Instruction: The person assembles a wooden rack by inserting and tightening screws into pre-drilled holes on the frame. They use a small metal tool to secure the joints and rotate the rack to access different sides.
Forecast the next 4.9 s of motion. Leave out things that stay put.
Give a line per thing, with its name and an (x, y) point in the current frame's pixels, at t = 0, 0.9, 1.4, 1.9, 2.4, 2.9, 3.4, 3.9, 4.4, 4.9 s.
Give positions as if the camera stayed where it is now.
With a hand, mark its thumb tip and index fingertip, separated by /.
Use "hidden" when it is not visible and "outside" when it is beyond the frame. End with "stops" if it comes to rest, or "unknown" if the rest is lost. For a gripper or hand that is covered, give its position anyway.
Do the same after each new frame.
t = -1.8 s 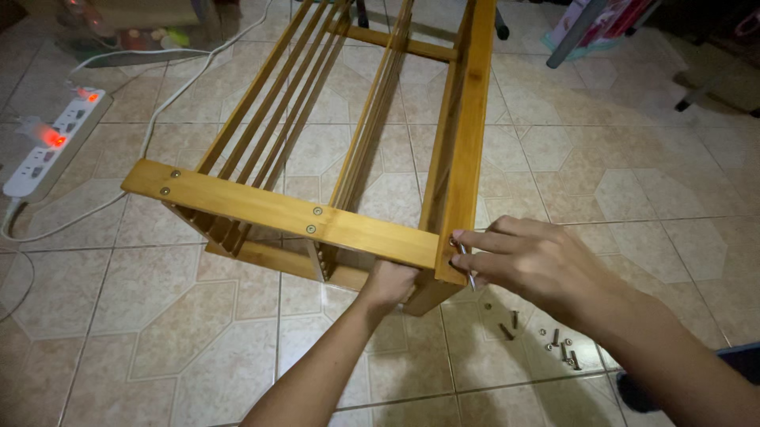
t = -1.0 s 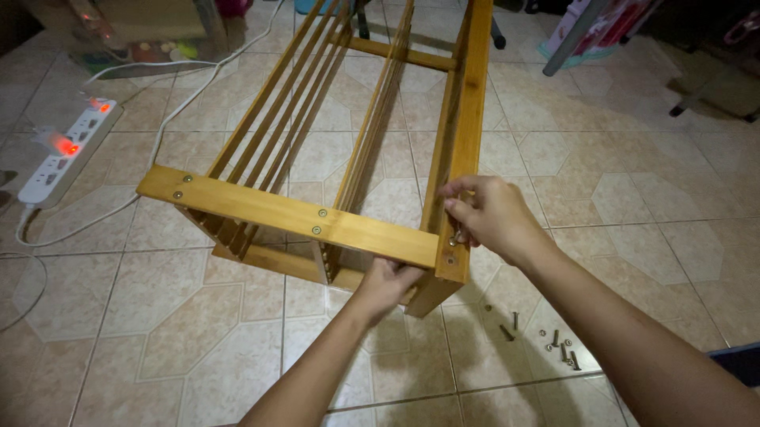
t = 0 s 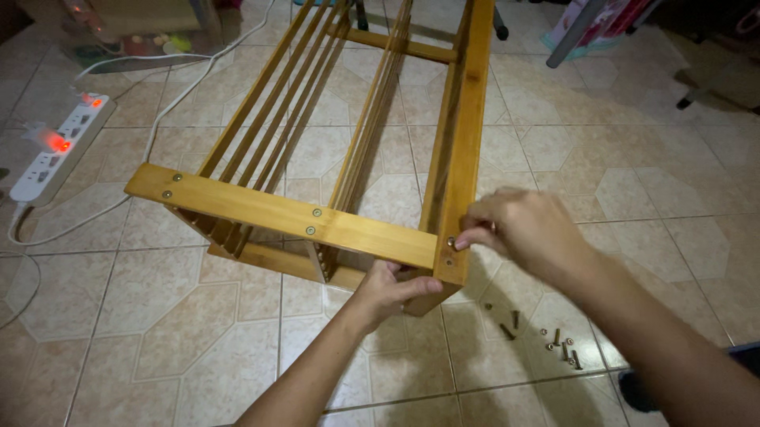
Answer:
small silver hex key: (461, 241) hidden hidden (563, 256) hidden hidden hidden hidden hidden hidden
metal screw: (507, 331) (507, 331) (507, 331) (507, 331) (530, 314) (555, 294) (504, 266) (456, 258) stops
left hand: (438, 286)/(436, 252) (438, 278)/(432, 250) (438, 278)/(432, 252) (508, 325)/(505, 313) (533, 341)/(532, 332) (549, 296)/(549, 293) (505, 337)/(491, 323) (444, 291)/(429, 256) (446, 292)/(449, 278) (448, 286)/(452, 272)
right hand: (455, 243)/(468, 232) (452, 242)/(464, 258) (451, 237)/(460, 265) (566, 246)/(556, 238) (539, 331)/(542, 328) (562, 282)/(554, 283) (521, 269)/(513, 257) (469, 261)/(459, 245) (462, 272)/(454, 256) (489, 261)/(475, 250)

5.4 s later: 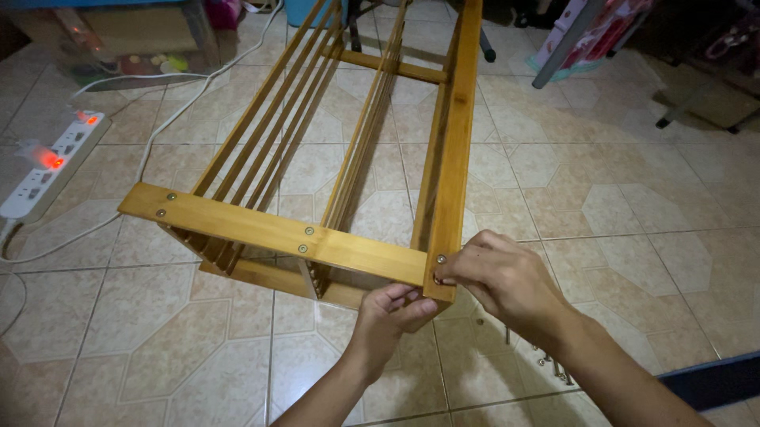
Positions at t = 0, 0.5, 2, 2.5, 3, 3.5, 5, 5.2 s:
small silver hex key: hidden hidden (569, 268) (532, 253) (463, 275) (461, 273) (453, 271) (453, 272)
left hand: (432, 303)/(437, 288) (430, 302)/(435, 292) (483, 323)/(484, 323) (500, 353)/(502, 345) (396, 291)/(404, 288) (427, 288)/(434, 269) (427, 296)/(441, 272) (430, 295)/(443, 273)
right hand: (449, 280)/(442, 271) (431, 286)/(440, 257) (576, 286)/(568, 275) (539, 270)/(530, 261) (471, 280)/(465, 270) (469, 279)/(464, 266) (467, 273)/(458, 263) (466, 275)/(457, 264)

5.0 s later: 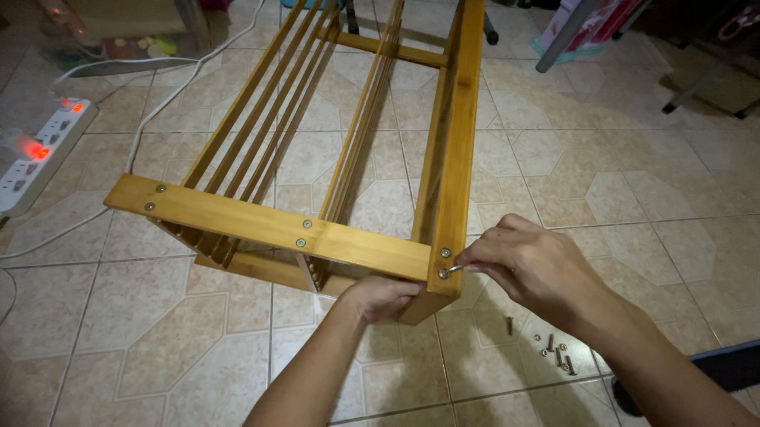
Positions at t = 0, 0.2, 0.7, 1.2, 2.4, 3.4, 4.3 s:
small silver hex key: (456, 268) (456, 268) (455, 269) (458, 280) (458, 268) (445, 264) (451, 288)
right hand: (471, 271)/(460, 259) (469, 272)/(460, 260) (468, 269)/(460, 261) (462, 300)/(448, 265) (483, 268)/(479, 264) (476, 243)/(437, 242) (464, 287)/(434, 297)

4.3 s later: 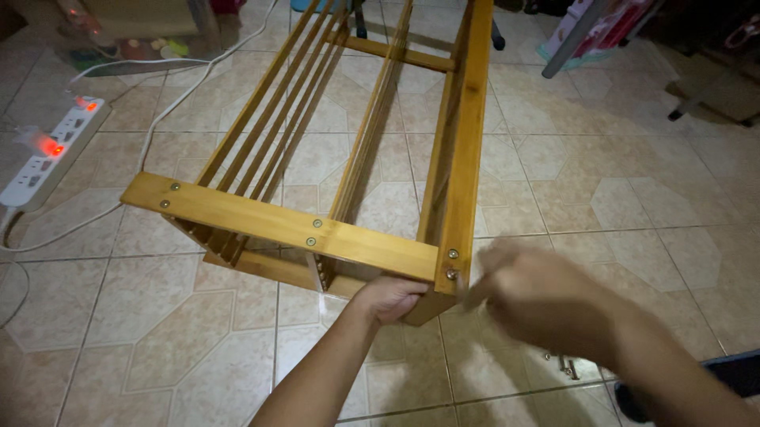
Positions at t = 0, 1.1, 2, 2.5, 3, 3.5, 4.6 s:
small silver hex key: (460, 286) (456, 290) (473, 267) (430, 248) (451, 252) (462, 266) hidden
right hand: (473, 286)/(443, 295) (481, 287)/(457, 301) (488, 269)/(495, 268) (451, 262)/(431, 257) (476, 248)/(440, 236) (468, 270)/(496, 266) (457, 267)/(476, 281)

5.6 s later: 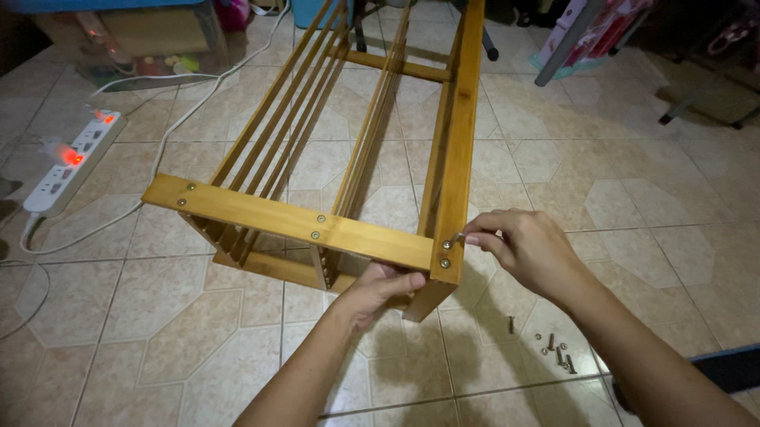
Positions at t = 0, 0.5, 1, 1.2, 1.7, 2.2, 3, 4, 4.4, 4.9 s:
small silver hex key: (460, 236) (454, 237) (454, 235) (453, 237) (454, 244) (466, 264) (414, 223) (433, 227) (421, 224) (443, 236)
left hand: (422, 279)/(428, 255) (428, 282)/(433, 256) (428, 280)/(433, 258) (427, 284)/(432, 258) (421, 283)/(429, 259) (427, 252)/(433, 252) (425, 258)/(430, 249) stops
right hand: (465, 242)/(463, 236) (462, 239)/(458, 231) (459, 235)/(452, 229) (460, 239)/(457, 230) (447, 249)/(450, 243) (471, 272)/(442, 258) (417, 221)/(400, 210) (455, 247)/(412, 216) (425, 256)/(431, 250) (440, 213)/(435, 198)

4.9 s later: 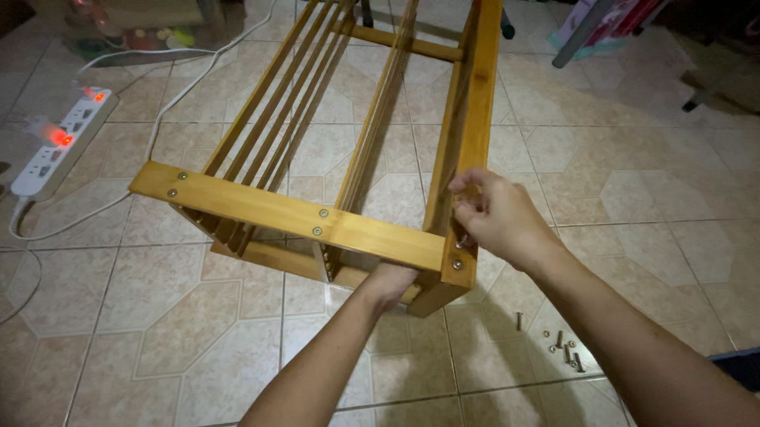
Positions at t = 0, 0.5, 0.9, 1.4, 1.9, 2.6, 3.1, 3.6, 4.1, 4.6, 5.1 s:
small silver hex key: (460, 230) (464, 223) (466, 227) (468, 234) (471, 241) (469, 240) (477, 256) (471, 253) (466, 254) stops
left hand: (437, 251)/(443, 246) (436, 249)/(442, 243) (436, 252)/(443, 243) (435, 248)/(440, 243) (436, 246)/(441, 242) (434, 246)/(442, 241) (437, 251)/(441, 243) (432, 269)/(438, 250) stops
right hand: (458, 205)/(453, 189) (472, 230)/(455, 202) (470, 243)/(464, 215) (463, 242)/(492, 250) (468, 243)/(493, 253) (467, 249)/(483, 263) (480, 262)/(478, 256) (477, 257)/(470, 249) (475, 256)/(466, 246) (472, 257)/(458, 246) (468, 255)/(453, 245)

